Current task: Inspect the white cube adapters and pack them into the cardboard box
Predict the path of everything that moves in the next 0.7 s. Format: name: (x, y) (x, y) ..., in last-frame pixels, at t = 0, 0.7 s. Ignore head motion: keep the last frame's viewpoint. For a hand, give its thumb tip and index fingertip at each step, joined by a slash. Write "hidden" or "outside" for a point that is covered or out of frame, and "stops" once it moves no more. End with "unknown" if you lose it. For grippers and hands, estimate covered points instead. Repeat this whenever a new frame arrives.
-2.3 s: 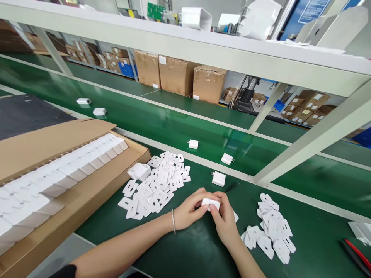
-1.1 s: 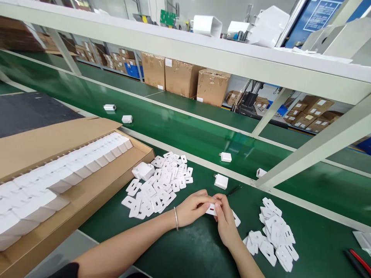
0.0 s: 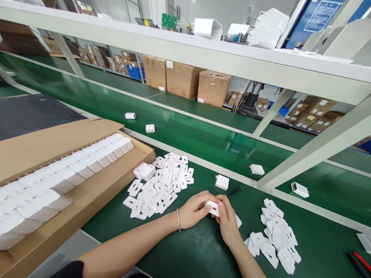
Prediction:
right hand: (219, 200)/(213, 203) (210, 205)/(211, 203)

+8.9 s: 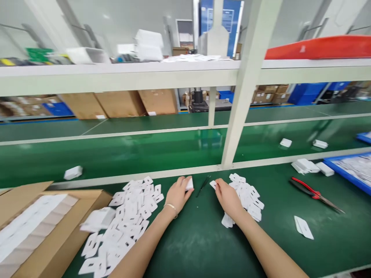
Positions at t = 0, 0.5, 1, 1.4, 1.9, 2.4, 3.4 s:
white cube adapter: (189, 184) (190, 196) (193, 199) (192, 197) (194, 200) (193, 199) (183, 187)
white slotted cover plate: (213, 185) (206, 191) (203, 194) (205, 192) (197, 200) (196, 200) (201, 190)
left hand: (190, 187)/(190, 177) (188, 197)/(196, 188) (191, 201)/(200, 194) (189, 199)/(198, 193) (195, 198)/(202, 195) (190, 196)/(194, 188) (186, 190)/(187, 180)
right hand: (217, 185)/(214, 186) (207, 187)/(205, 187) (205, 188)/(205, 190) (207, 185)/(208, 186) (199, 197)/(200, 194) (198, 196)/(196, 188) (207, 187)/(202, 183)

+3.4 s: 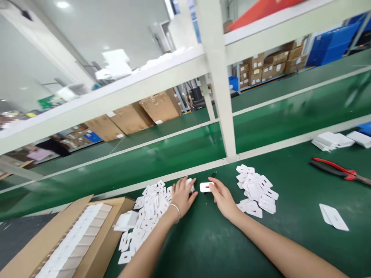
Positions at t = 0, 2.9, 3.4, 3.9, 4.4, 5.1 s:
white cube adapter: hidden (178, 210) (177, 210) (175, 203) (92, 246) (86, 262)
left hand: (194, 188)/(194, 178) (198, 197)/(206, 190) (181, 205)/(197, 183) (172, 208)/(174, 184) (71, 261)/(72, 253) (67, 267)/(63, 258)

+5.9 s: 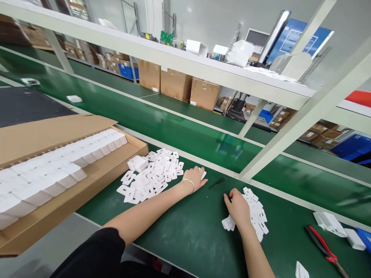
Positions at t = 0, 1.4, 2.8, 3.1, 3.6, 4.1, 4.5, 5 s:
white cube adapter: (202, 175) (205, 189) (207, 190) (208, 194) (208, 193) (208, 195) (209, 195) (209, 198)
white slotted cover plate: hidden (220, 187) (209, 194) (209, 196) (209, 196) (209, 197) (211, 196) (209, 199)
left hand: (205, 179)/(203, 170) (203, 198)/(210, 182) (208, 193)/(216, 187) (209, 191)/(214, 190) (208, 189)/(215, 192) (208, 188)/(215, 193) (209, 188)/(215, 194) (210, 193)/(215, 196)
right hand: (227, 193)/(230, 198) (222, 188)/(220, 187) (212, 193)/(210, 188) (212, 194)/(211, 190) (211, 194)/(207, 189) (211, 193)/(206, 192) (207, 195)/(206, 191) (209, 195)/(206, 193)

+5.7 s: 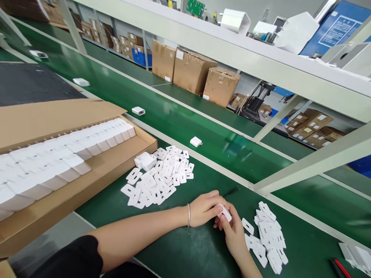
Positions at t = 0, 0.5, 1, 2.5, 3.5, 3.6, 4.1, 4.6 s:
white cube adapter: (224, 212) (222, 212) (221, 215) (206, 189) (125, 133) hidden hidden hidden
white cube adapter: (139, 111) (139, 111) (139, 111) (139, 111) (139, 111) (139, 111) (255, 176) hidden
white slotted cover plate: hidden hidden hidden hidden (230, 216) (230, 216) (233, 211) (236, 205)
left hand: (225, 209)/(228, 209) (225, 213)/(229, 210) (225, 206)/(228, 212) (212, 205)/(207, 181) (131, 149)/(129, 142) (162, 151)/(163, 143) (232, 169)/(233, 161) unknown
right hand: (221, 212)/(218, 207) (227, 210)/(217, 206) (222, 211)/(216, 207) (224, 209)/(226, 202) (223, 210)/(225, 208) (225, 210)/(223, 209) (223, 211)/(229, 208) (233, 211)/(226, 209)

